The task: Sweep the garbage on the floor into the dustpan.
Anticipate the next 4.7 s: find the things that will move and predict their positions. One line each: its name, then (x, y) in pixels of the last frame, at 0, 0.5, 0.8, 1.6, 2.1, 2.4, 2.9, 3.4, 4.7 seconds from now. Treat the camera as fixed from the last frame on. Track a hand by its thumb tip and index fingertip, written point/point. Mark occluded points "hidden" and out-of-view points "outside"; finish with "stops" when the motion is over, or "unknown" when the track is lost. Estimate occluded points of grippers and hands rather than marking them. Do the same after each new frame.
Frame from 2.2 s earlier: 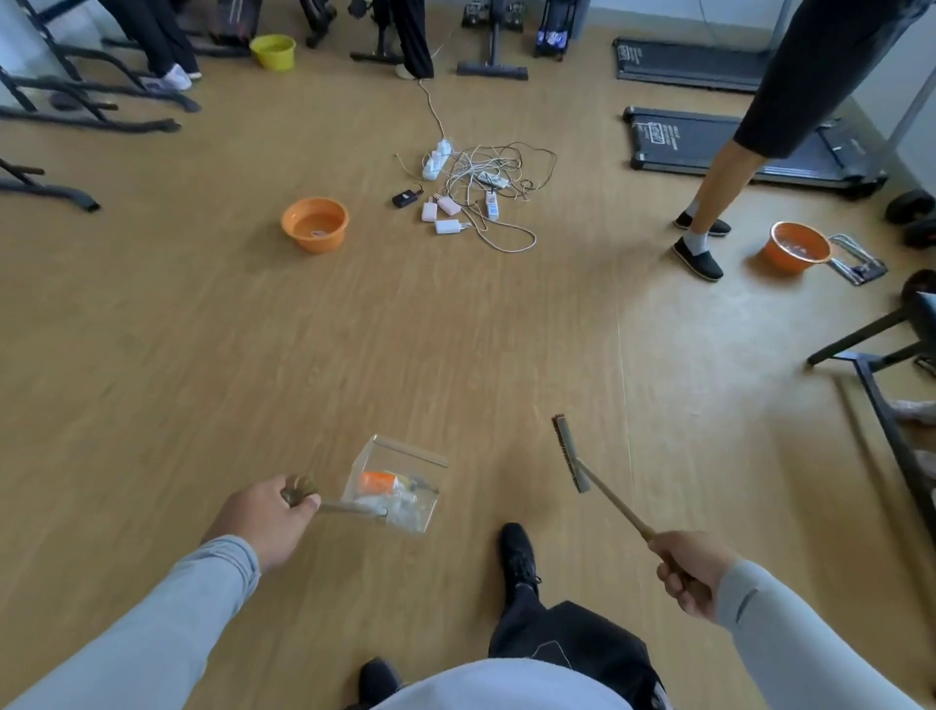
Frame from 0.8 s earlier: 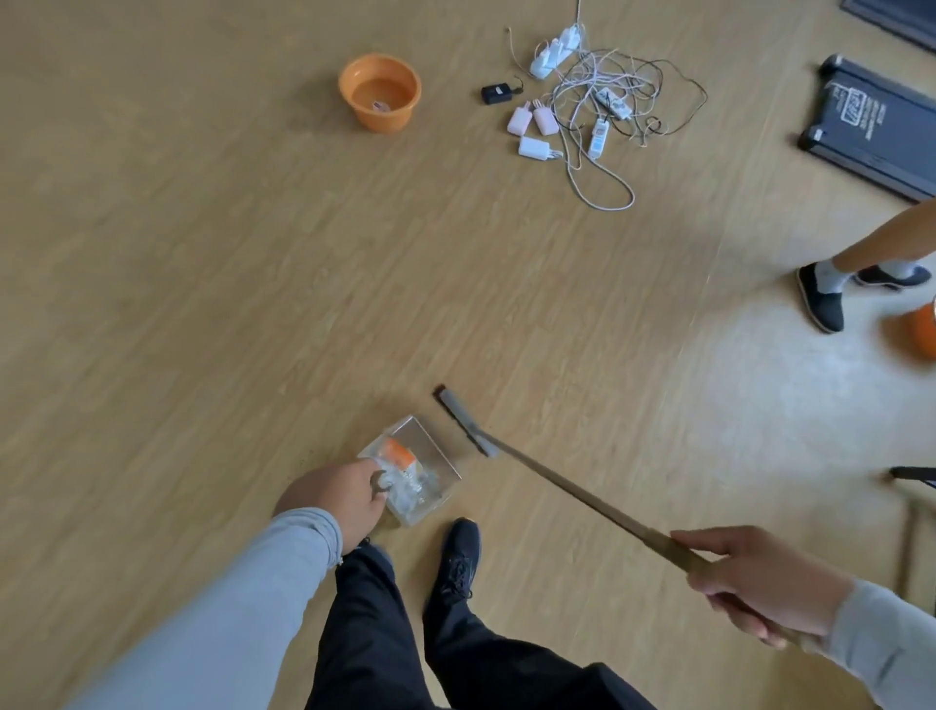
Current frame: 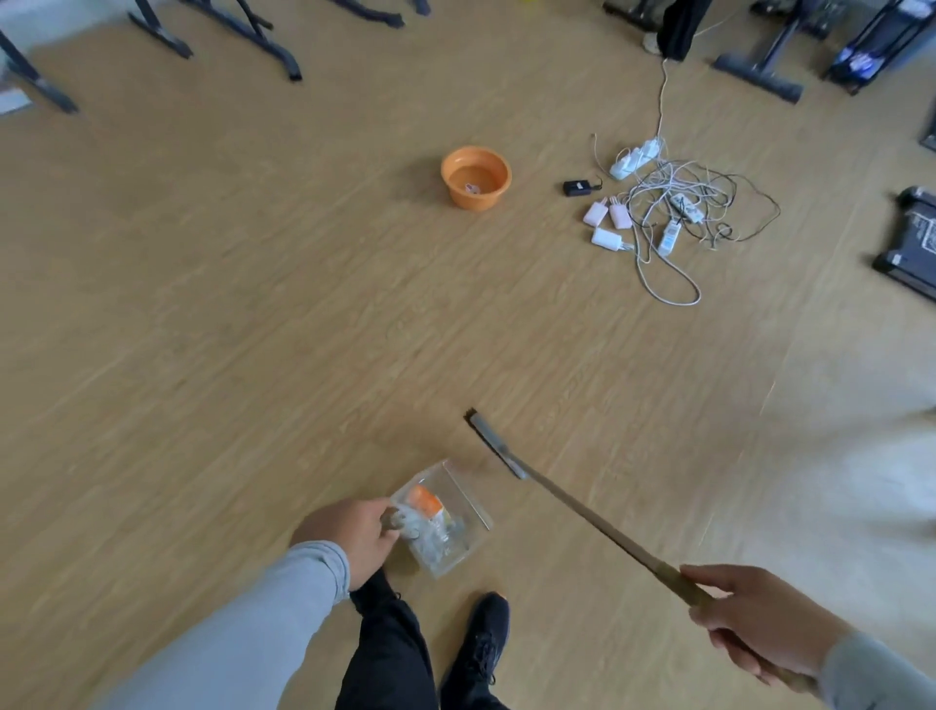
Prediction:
clear long-handled dustpan: (439, 518) (382, 450) (365, 446) (355, 353) (352, 318) (351, 309) (351, 277) (352, 271) (155, 142)
long-handled broom: (585, 512) (487, 463) (479, 464) (480, 342) (452, 303) (435, 300) (446, 234) (441, 248) (329, 119)
left hand: (396, 523)/(394, 501) (347, 451)/(342, 442) (342, 450)/(340, 441) (308, 366)/(307, 362) (328, 328)/(323, 333) (328, 312)/(324, 315) (320, 273)/(318, 279) (320, 267)/(316, 271) (107, 161)/(98, 164)
right hand: (704, 625)/(674, 577) (531, 551)/(519, 552) (582, 527)/(564, 501) (534, 416)/(543, 393) (497, 345)/(492, 354) (519, 308)/(504, 309) (480, 268)/(480, 273) (521, 250)/(510, 247) (396, 152)/(394, 157)

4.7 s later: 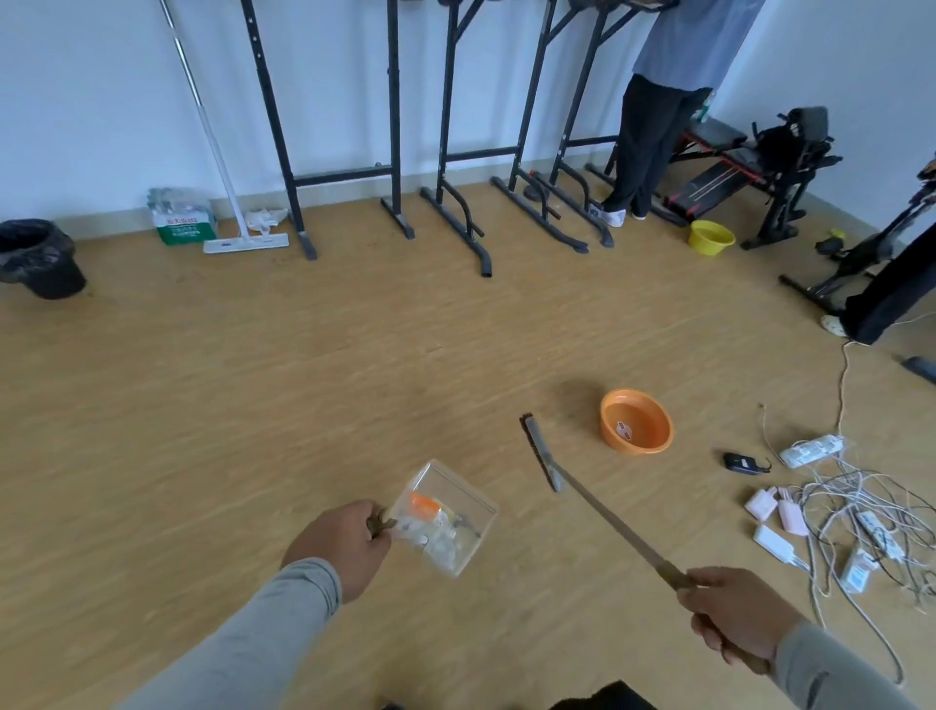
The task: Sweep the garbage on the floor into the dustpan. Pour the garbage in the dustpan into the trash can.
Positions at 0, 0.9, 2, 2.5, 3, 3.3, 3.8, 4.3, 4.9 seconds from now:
clear long-handled dustpan: (440, 518) (518, 369) (497, 369) (480, 370) (385, 403) (306, 449) (261, 471) (230, 364) (239, 234)
long-handled broom: (603, 509) (619, 326) (570, 363) (545, 334) (464, 336) (388, 372) (321, 434) (314, 281) (303, 220)
left hand: (391, 529)/(383, 534) (483, 373)/(475, 374) (481, 371)/(472, 375) (457, 382)/(453, 389) (348, 443)/(337, 447) (265, 476)/(254, 484) (232, 490)/(228, 498) (154, 390)/(151, 395) (147, 238)/(150, 248)
right hand: (689, 610)/(679, 606) (649, 357)/(641, 359) (636, 386)/(623, 383) (626, 348)/(611, 347) (535, 354)/(522, 352) (439, 381)/(430, 382) (395, 417)/(389, 422) (394, 301)/(401, 315) (364, 257)/(366, 252)

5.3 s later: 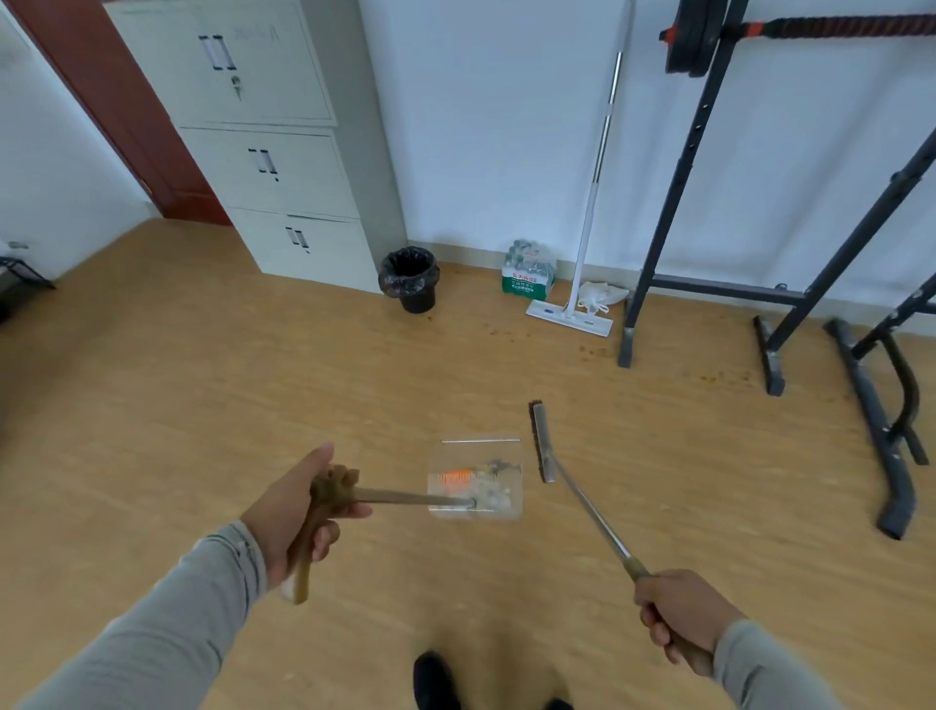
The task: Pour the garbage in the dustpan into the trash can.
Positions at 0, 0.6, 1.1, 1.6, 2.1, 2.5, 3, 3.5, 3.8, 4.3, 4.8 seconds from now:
clear long-handled dustpan: (475, 480) (368, 312) (374, 214) (410, 151) (382, 130) (384, 123) (406, 124) (412, 128) (411, 130) stops
long-handled broom: (585, 502) (477, 336) (473, 246) (490, 187) (459, 163) (455, 154) (469, 145) (468, 144) (462, 143) stops
left hand: (338, 444)/(357, 485) (301, 314)/(317, 339) (321, 203)/(320, 229) (367, 164)/(367, 157) (356, 143)/(357, 137) (369, 137)/(372, 137) (394, 140)/(397, 141) (400, 150)/(409, 154) (404, 153)/(412, 157) (404, 164)/(412, 167) (407, 162)/(412, 165)
right hand: (648, 614)/(652, 614) (524, 403)/(526, 400) (514, 289)/(516, 284) (525, 215)/(527, 211) (491, 186)/(492, 185) (485, 174)/(486, 173) (495, 165)/(493, 165) (488, 162)/(485, 165) (480, 164)/(479, 164) (475, 166)/(473, 166) (472, 166)/(471, 167)

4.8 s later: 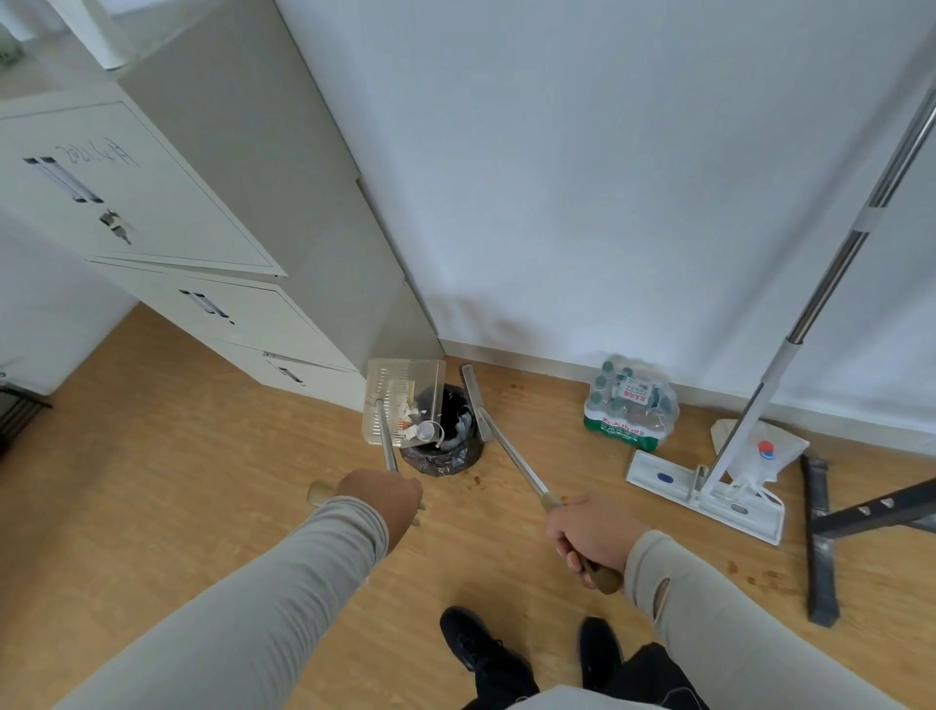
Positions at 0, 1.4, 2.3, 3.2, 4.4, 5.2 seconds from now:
clear long-handled dustpan: (402, 404) (426, 400) (427, 398) (447, 425) (428, 407) (409, 395)
long-handled broom: (515, 457) (521, 445) (529, 454) (536, 447) (529, 456) (522, 454)
left hand: (386, 509)/(404, 487) (407, 534)/(409, 522) (396, 539)/(409, 526) (397, 538)/(423, 515) (355, 528)/(390, 494) (345, 517)/(378, 480)
right hand: (553, 536)/(549, 536) (565, 526)/(564, 527) (559, 531)/(559, 538) (570, 530)/(569, 536) stops

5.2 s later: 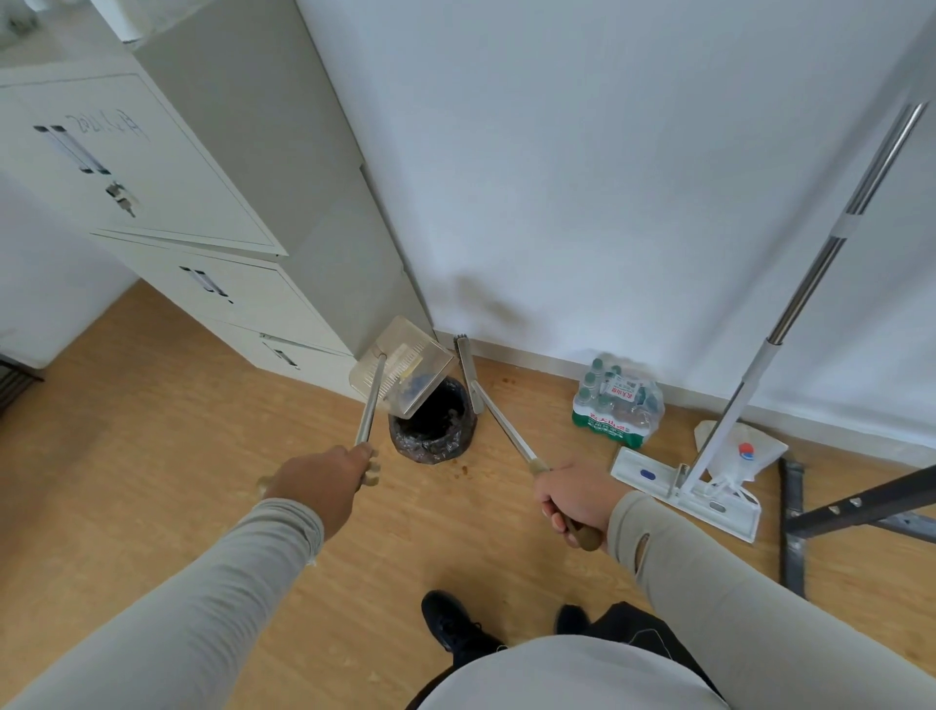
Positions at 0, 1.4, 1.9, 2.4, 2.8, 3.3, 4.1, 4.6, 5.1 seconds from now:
clear long-handled dustpan: (401, 367) (397, 393) (489, 453) (479, 442) (475, 405) (491, 401) (482, 408) (478, 400) (478, 401)
long-handled broom: (505, 425) (500, 409) (543, 384) (483, 365) (499, 348) (504, 353) (478, 342) (471, 332) (470, 339)
left hand: (334, 478)/(367, 446) (312, 411)/(309, 405) (360, 408)/(359, 407) (462, 426)/(466, 439) (482, 399)/(469, 416) (502, 411)/(499, 409) (518, 420)/(520, 415) (507, 418)/(513, 399) (514, 412)/(513, 406)
right hand: (545, 501)/(546, 506) (563, 487)/(567, 489) (604, 443)/(600, 425) (506, 363)/(504, 377) (523, 332)/(503, 329) (503, 340)/(504, 344) (470, 336)/(484, 347) (477, 324)/(476, 330) (468, 340)/(474, 342)

